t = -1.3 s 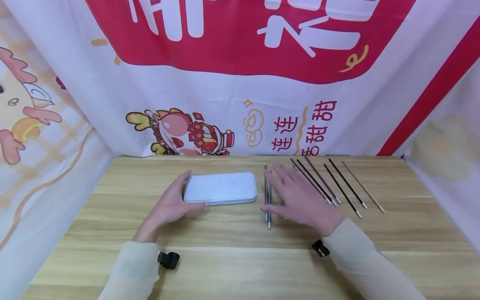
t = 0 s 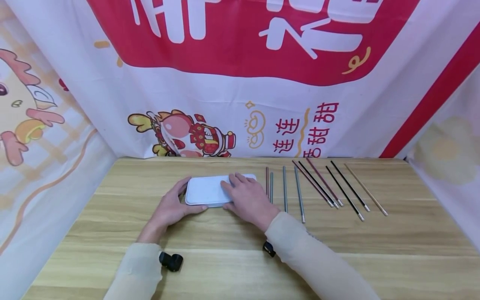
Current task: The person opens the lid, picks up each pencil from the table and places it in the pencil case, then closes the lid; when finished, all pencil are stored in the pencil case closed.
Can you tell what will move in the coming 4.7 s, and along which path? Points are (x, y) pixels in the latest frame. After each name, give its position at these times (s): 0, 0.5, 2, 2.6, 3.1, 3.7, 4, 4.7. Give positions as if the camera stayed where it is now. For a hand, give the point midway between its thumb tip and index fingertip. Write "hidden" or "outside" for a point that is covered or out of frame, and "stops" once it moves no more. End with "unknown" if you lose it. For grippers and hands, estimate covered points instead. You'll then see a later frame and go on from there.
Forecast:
light blue pencil case: (221, 190) (220, 190) (223, 187) (221, 189) (222, 189) (222, 189) (223, 188) (222, 177)
right hand: (218, 194) (218, 194) (207, 199) (217, 195) (242, 190) (243, 187) (242, 177) (247, 160)

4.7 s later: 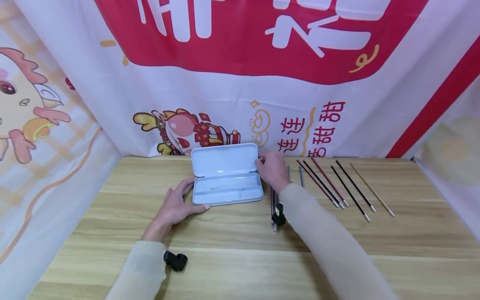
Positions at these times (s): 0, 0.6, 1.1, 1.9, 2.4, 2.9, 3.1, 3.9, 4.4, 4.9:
tan wooden pencil: (372, 189) (372, 189) (372, 189) (372, 189) (379, 191) (378, 190) (379, 190) (374, 189) (375, 189) (381, 178)
right hand: (252, 159) (252, 165) (279, 178) (373, 193) (389, 203) (387, 210) (387, 210) (387, 210) (387, 209) (391, 203)

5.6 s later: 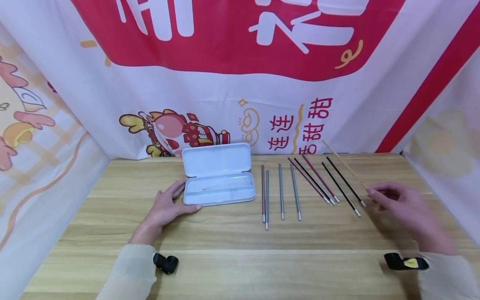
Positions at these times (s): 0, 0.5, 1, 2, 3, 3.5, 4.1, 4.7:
tan wooden pencil: (347, 167) (316, 172) (283, 173) (231, 181) (216, 188) (215, 189) (216, 189) hidden
right hand: (363, 190) (336, 188) (307, 183) (256, 181) (239, 184) (238, 185) (237, 186) (259, 176)

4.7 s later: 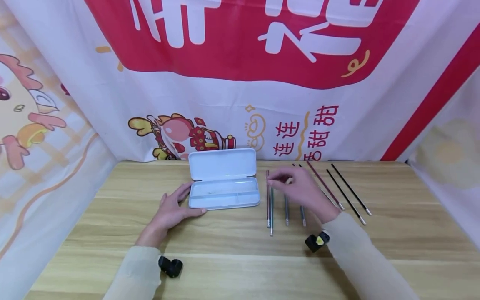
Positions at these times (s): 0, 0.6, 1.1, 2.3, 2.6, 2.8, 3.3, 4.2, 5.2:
black pencil: (351, 188) (351, 188) (351, 188) (348, 189) (348, 189) (348, 188) (347, 189) (352, 188) (362, 170)
right hand: (265, 180) (315, 197) (356, 202) (364, 206) (362, 206) (361, 207) (361, 208) (365, 207) (367, 196)

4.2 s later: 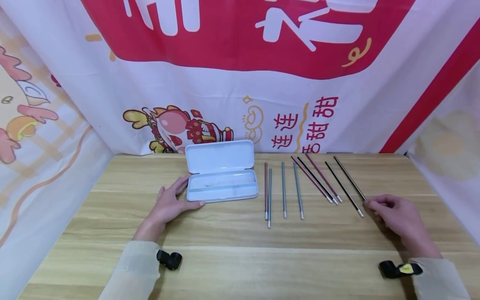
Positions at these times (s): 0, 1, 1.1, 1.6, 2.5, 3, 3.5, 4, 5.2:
black pencil: (351, 181) (359, 161) (358, 161) (340, 164) (266, 168) (239, 177) (226, 182) (220, 184) (220, 186)
right hand: (363, 200) (366, 189) (365, 189) (352, 190) (292, 177) (265, 175) (249, 176) (244, 178) (242, 180)

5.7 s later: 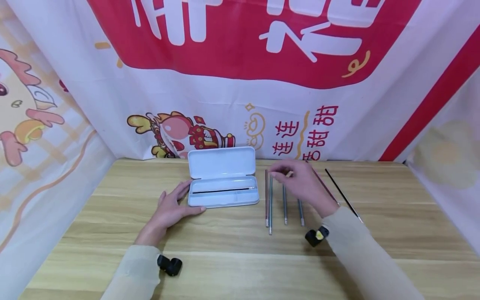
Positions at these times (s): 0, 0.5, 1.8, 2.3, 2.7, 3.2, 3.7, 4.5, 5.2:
right hand: (266, 173) (317, 188) (357, 211) (356, 211) (354, 212) (354, 214) (355, 215) (357, 214) (360, 207)

